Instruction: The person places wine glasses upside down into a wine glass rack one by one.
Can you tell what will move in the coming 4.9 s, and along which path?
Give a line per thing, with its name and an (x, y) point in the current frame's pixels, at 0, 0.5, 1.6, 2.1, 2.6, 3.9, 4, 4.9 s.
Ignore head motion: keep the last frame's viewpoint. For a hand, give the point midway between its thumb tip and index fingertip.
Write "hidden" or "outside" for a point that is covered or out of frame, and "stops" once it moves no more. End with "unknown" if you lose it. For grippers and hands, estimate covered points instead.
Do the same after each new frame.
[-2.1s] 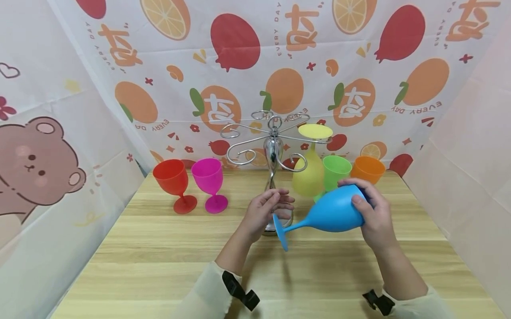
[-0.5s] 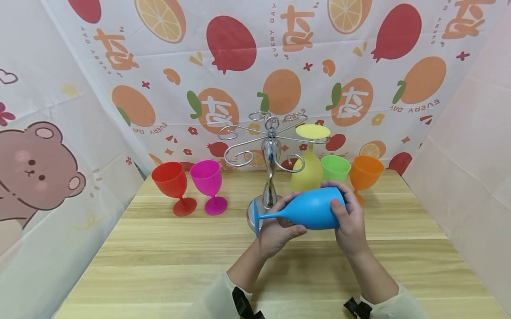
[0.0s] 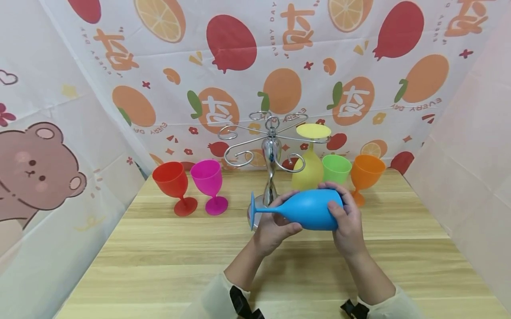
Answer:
blue plastic wine glass: (307, 210) (305, 210) (301, 213) (297, 213) (295, 213) (305, 213) (307, 210) (306, 201)
left hand: (287, 205) (283, 204) (275, 201) (273, 203) (275, 203) (286, 209) (288, 210) (287, 204)
right hand: (315, 191) (314, 195) (301, 210) (296, 214) (294, 214) (300, 206) (302, 202) (303, 192)

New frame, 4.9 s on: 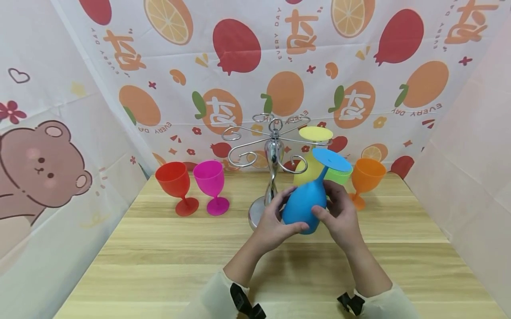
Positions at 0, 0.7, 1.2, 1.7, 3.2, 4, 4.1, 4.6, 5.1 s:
blue plastic wine glass: (307, 201) (298, 179) (292, 179) (289, 181) (282, 189) (284, 192) (285, 192) (285, 194) (288, 195)
left hand: (288, 203) (277, 181) (273, 181) (270, 184) (262, 190) (265, 194) (265, 194) (266, 195) (268, 197)
right hand: (305, 192) (295, 171) (288, 172) (282, 175) (274, 184) (277, 187) (277, 188) (279, 190) (282, 191)

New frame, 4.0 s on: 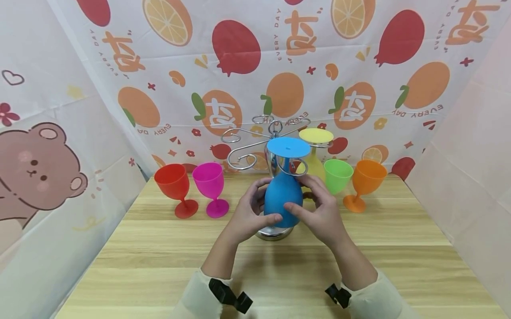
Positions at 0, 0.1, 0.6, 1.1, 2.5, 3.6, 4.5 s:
right hand: (276, 190) (277, 190) (279, 192) (282, 194) (287, 196) stops

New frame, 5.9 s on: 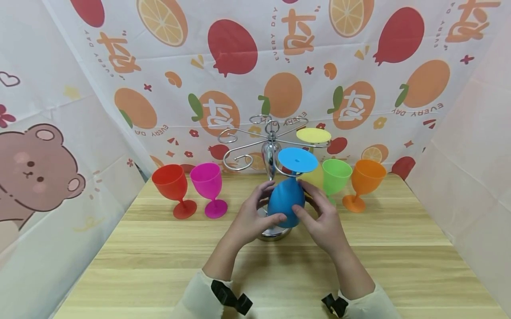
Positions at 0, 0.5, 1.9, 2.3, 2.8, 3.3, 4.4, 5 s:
blue plastic wine glass: (287, 198) (287, 198) (285, 199) (285, 200) (285, 200) (286, 199) (297, 192) (304, 184)
left hand: (267, 197) (244, 184) (256, 194) (257, 193) (257, 192) (261, 190) (256, 190) (256, 195)
right hand: (284, 194) (288, 192) (280, 170) (280, 169) (280, 170) (280, 169) (299, 163) (309, 154)

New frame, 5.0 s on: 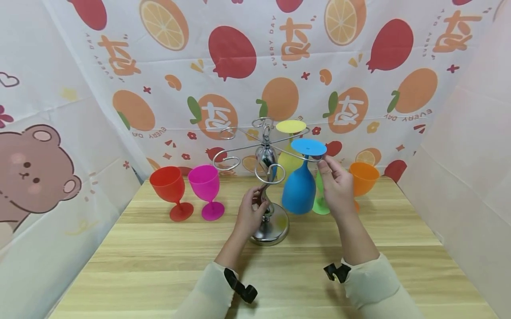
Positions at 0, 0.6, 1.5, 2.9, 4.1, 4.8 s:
green plastic wine glass: (320, 188) (320, 188) (320, 188) (320, 188) (323, 185) (334, 200)
right hand: (306, 156) (307, 152) (309, 152) (303, 164) (306, 171) (320, 182)

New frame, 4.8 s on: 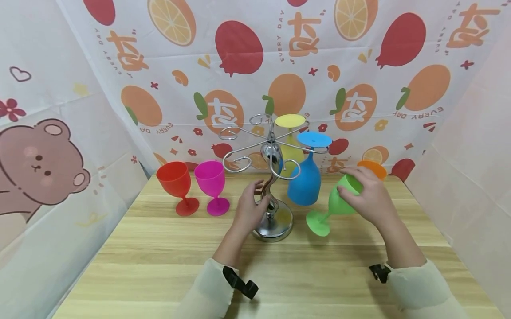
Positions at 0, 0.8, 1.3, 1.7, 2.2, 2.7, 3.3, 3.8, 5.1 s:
green plastic wine glass: (342, 198) (330, 204) (318, 205) (310, 204) (306, 204) (305, 204) (299, 204) (293, 206) (293, 204)
left hand: (253, 188) (254, 188) (269, 198) (282, 207) (286, 207) (286, 207) (279, 205) (274, 203) (269, 195)
right hand: (327, 180) (330, 183) (325, 186) (319, 185) (313, 184) (312, 185) (305, 190) (298, 199) (288, 208)

